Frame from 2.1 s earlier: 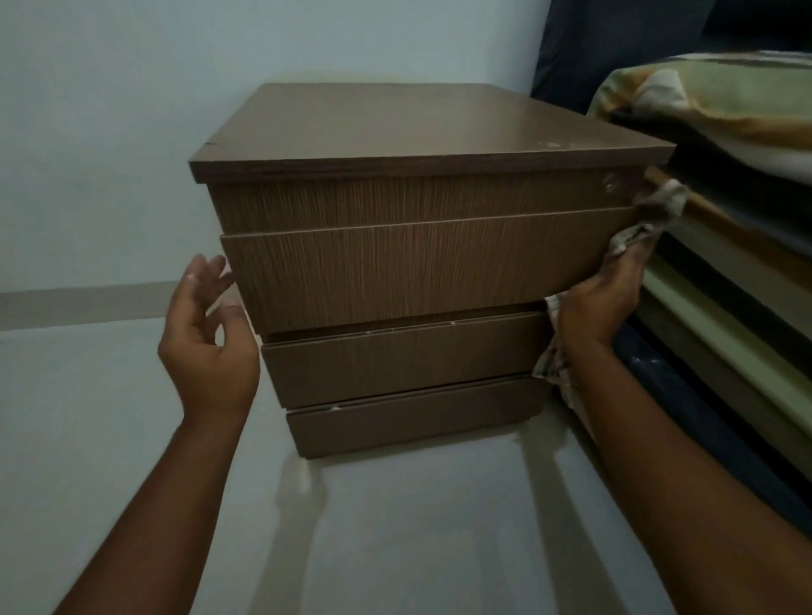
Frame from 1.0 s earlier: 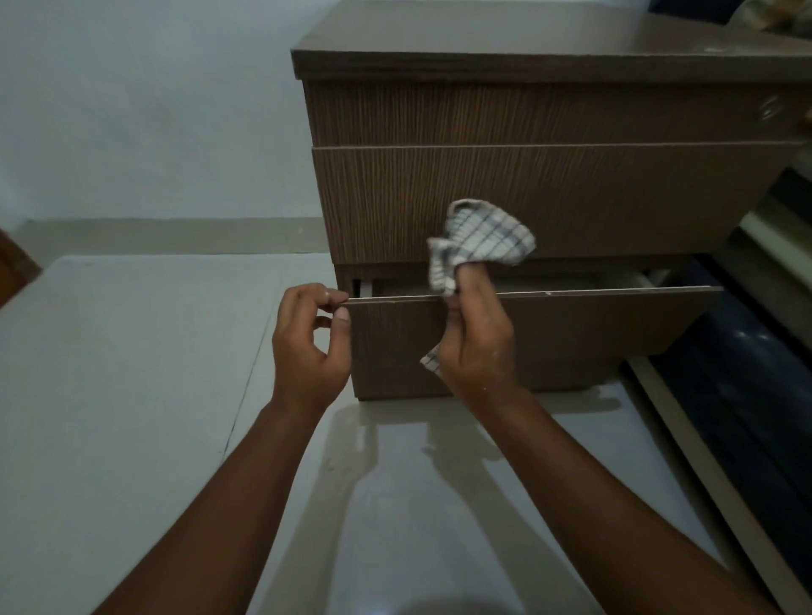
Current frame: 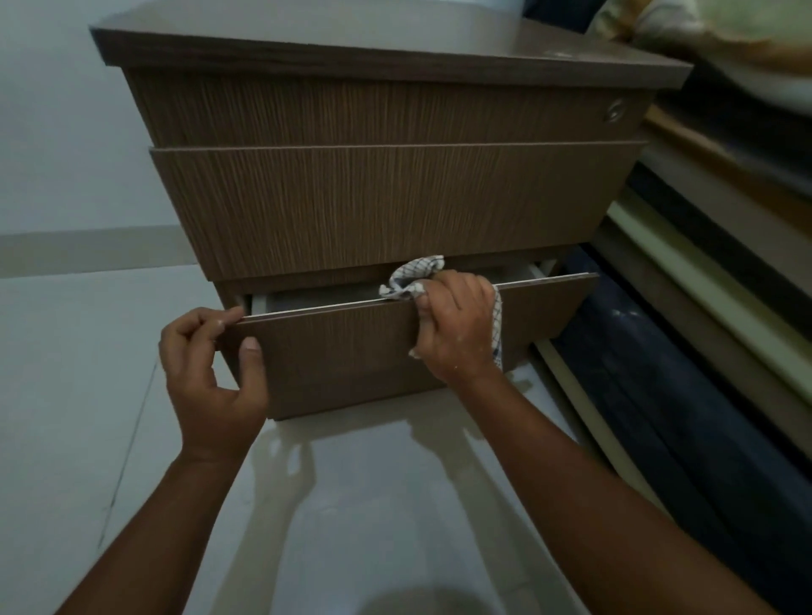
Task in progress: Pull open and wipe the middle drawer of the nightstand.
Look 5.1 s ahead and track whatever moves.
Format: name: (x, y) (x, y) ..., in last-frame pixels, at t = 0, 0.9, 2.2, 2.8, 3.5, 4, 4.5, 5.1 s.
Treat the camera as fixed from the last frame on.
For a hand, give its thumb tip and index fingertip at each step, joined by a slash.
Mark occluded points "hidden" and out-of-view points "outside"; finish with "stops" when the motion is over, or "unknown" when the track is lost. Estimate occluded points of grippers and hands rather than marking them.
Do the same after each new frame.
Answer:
checkered cloth: (421, 276) (556, 234) (453, 286) (567, 249) (368, 289) (277, 337) (379, 310) (500, 327)
brown wood-grain drawer: (406, 336) (408, 338) (415, 332) (407, 330) (411, 311) (403, 310) stops
left hand: (249, 339)/(240, 315) (243, 336)/(240, 311) (228, 335)/(229, 313) (230, 330)/(225, 310) (233, 306)/(218, 301) (229, 307)/(217, 306) (229, 304)/(217, 296) (230, 321)/(215, 292)
right hand: (428, 290)/(422, 292) (594, 232)/(568, 232) (480, 277)/(470, 289) (640, 227)/(618, 223) (386, 313)/(390, 290) (274, 349)/(304, 286) (363, 304)/(432, 257) (564, 277)/(582, 278)

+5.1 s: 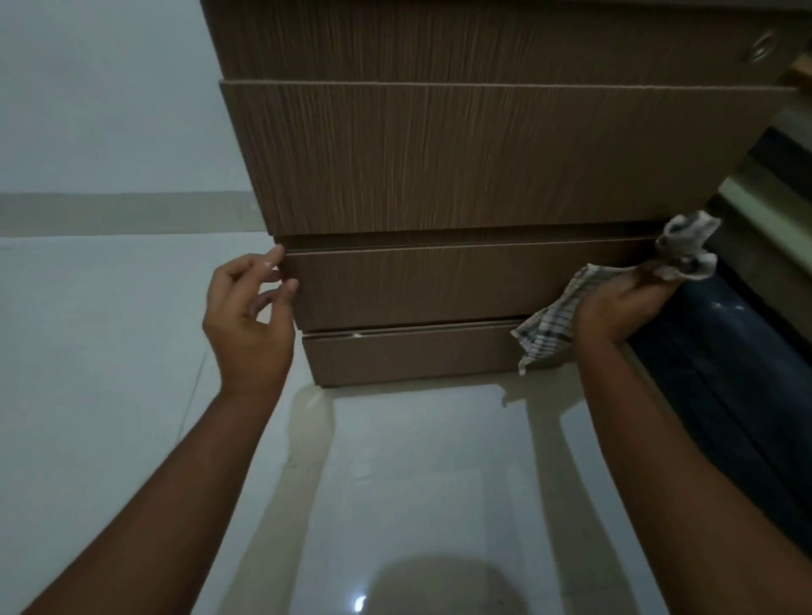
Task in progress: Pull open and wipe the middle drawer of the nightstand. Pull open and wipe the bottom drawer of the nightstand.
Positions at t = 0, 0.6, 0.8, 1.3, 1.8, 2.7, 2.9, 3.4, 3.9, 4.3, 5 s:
checkered cloth: (568, 311) (317, 298) (342, 298) (528, 278) (581, 311) (454, 320) (446, 310) (311, 372) (384, 367) (494, 351) (567, 321)
brown wood-grain drawer: (447, 353) (447, 353) (447, 353) (447, 353) (447, 353) (452, 354) (463, 367) (464, 386) (474, 386) (470, 390) (465, 393)
left hand: (289, 282)/(277, 250) (279, 301)/(273, 246) (286, 288)/(278, 244) (287, 285)/(278, 245) (294, 293)/(259, 259) (319, 362)/(308, 336) (327, 370)/(312, 350) (301, 395)/(301, 377) (321, 385)/(325, 369) (321, 384)/(328, 368) (321, 382)/(322, 363)
right hand: (656, 258)/(675, 262) (335, 321)/(358, 267) (350, 319)/(387, 267) (515, 283)/(578, 246) (640, 274)/(645, 262) (440, 348)/(439, 326) (434, 341)/(433, 315) (322, 393)/(317, 352) (398, 380)/(396, 361) (509, 356)/(506, 355) (605, 289)/(584, 294)

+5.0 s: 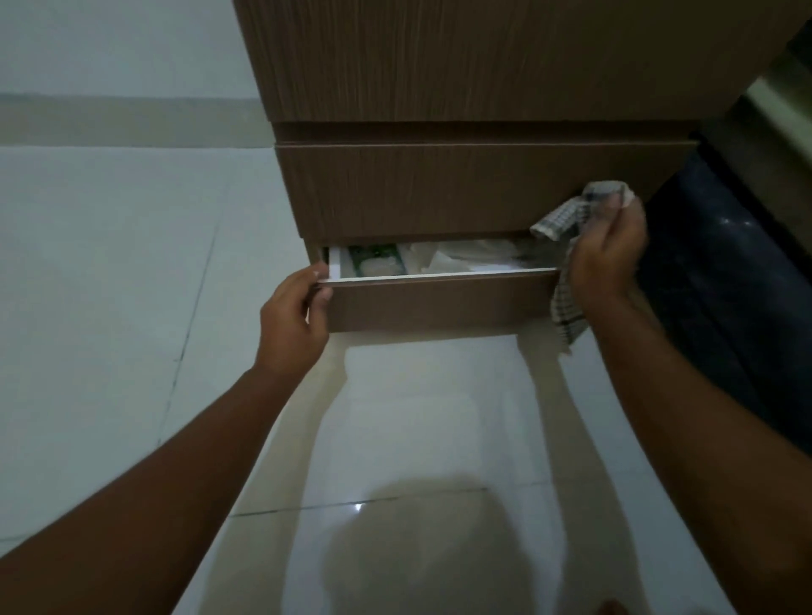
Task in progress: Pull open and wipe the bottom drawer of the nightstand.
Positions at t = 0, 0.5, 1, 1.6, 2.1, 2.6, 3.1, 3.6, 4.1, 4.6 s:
checkered cloth: (571, 235) (332, 272) (452, 300) (600, 282) (483, 228) (394, 276) (370, 278) (367, 288) (463, 267) (557, 253)
brown wood-grain drawer: (463, 303) (464, 301) (462, 298) (467, 300) (463, 291) (460, 270) (451, 262) stops
left hand: (322, 288)/(322, 271) (317, 293)/(298, 257) (319, 293)/(324, 272) (327, 292)/(326, 276) (314, 285)/(311, 288) (319, 256)/(304, 256) (316, 252)/(303, 255) (321, 261)/(310, 243) (349, 288)/(329, 245) (349, 289)/(327, 244)
right hand: (613, 198)/(592, 206) (352, 296)/(351, 276) (469, 274)/(471, 276) (648, 243)/(622, 252) (503, 239)/(517, 188) (426, 290)/(413, 266) (357, 305)/(355, 281) (370, 281)/(366, 283) (474, 268)/(462, 265) (558, 247)/(598, 227)

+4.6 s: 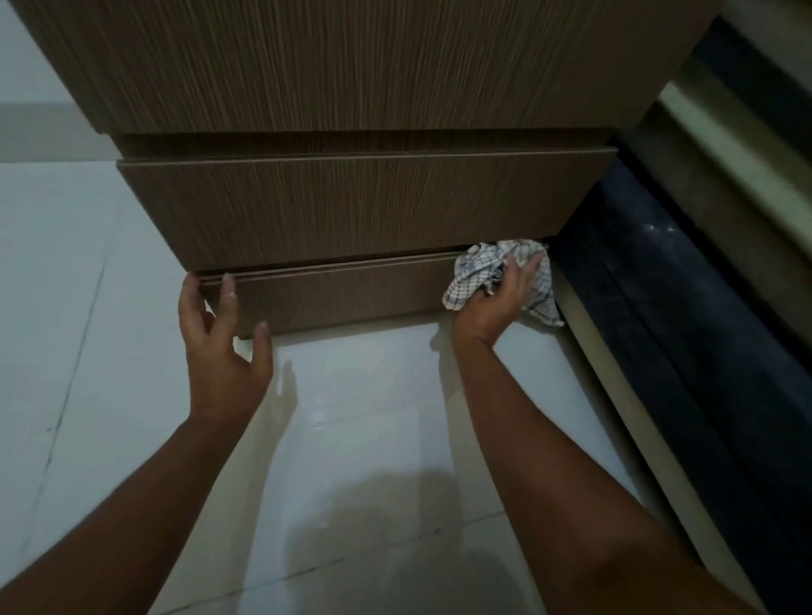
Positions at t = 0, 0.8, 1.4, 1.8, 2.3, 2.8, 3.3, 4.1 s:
checkered cloth: (492, 269) (267, 309) (485, 270) (540, 283) (386, 351) (355, 357) (355, 361) outside
left hand: (263, 327)/(229, 278) (219, 330)/(201, 278) (235, 340)/(211, 278) (212, 337)/(167, 301) (385, 357)/(378, 358) (338, 331)/(325, 313) (345, 348)/(348, 340) outside
right hand: (492, 262)/(531, 239) (269, 339)/(279, 294) (440, 282)/(487, 273) (520, 278)/(530, 279) (379, 315)/(376, 317) (364, 301)/(370, 286) (375, 350)/(379, 343) outside

